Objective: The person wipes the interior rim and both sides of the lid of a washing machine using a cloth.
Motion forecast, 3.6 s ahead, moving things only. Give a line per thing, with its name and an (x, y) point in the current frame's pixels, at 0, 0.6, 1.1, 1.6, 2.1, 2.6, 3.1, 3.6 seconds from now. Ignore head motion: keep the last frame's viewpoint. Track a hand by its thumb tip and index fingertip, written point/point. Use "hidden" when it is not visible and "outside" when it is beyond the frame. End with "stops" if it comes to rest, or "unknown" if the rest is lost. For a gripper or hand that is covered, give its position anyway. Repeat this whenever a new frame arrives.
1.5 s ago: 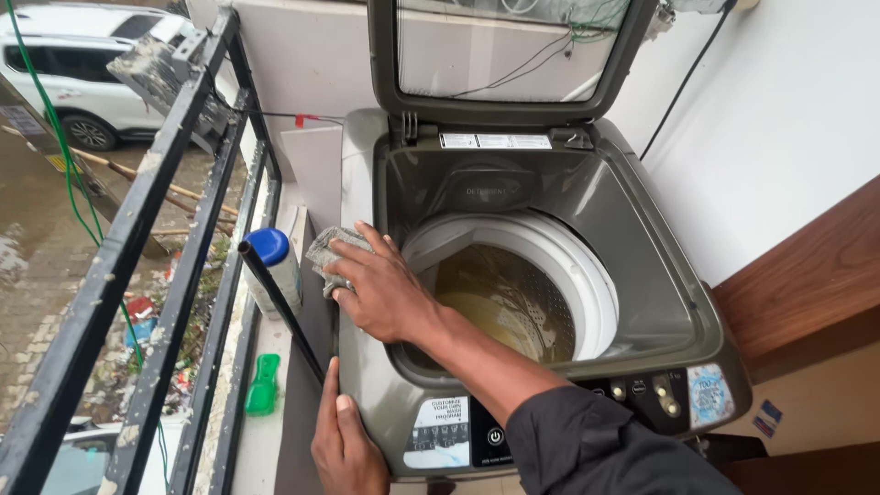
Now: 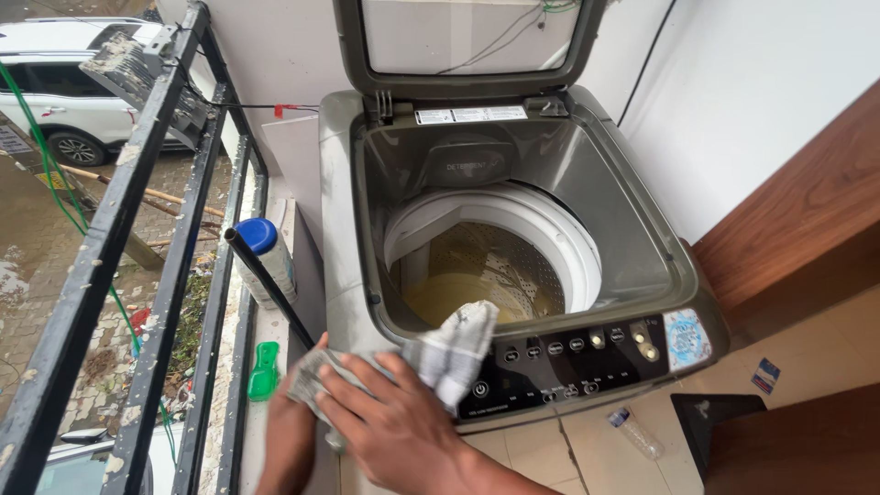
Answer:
grey checked cloth: (406, 364) (487, 362) (557, 352) (629, 348) (671, 344) (679, 327) (682, 298) (697, 296)
left hand: (316, 382)/(321, 343) (423, 343)/(403, 300) (452, 346)/(437, 332) (448, 353)/(433, 334) (443, 366)/(424, 336) (448, 362)/(433, 334) (442, 346)/(429, 321) (440, 346)/(426, 316)
right hand: (346, 437)/(326, 396) (414, 413)/(415, 369) (506, 393)/(516, 339) (566, 357)/(599, 315) (616, 347)/(638, 304) (649, 338)/(663, 312) (665, 321)/(684, 292) (671, 317)/(703, 290)

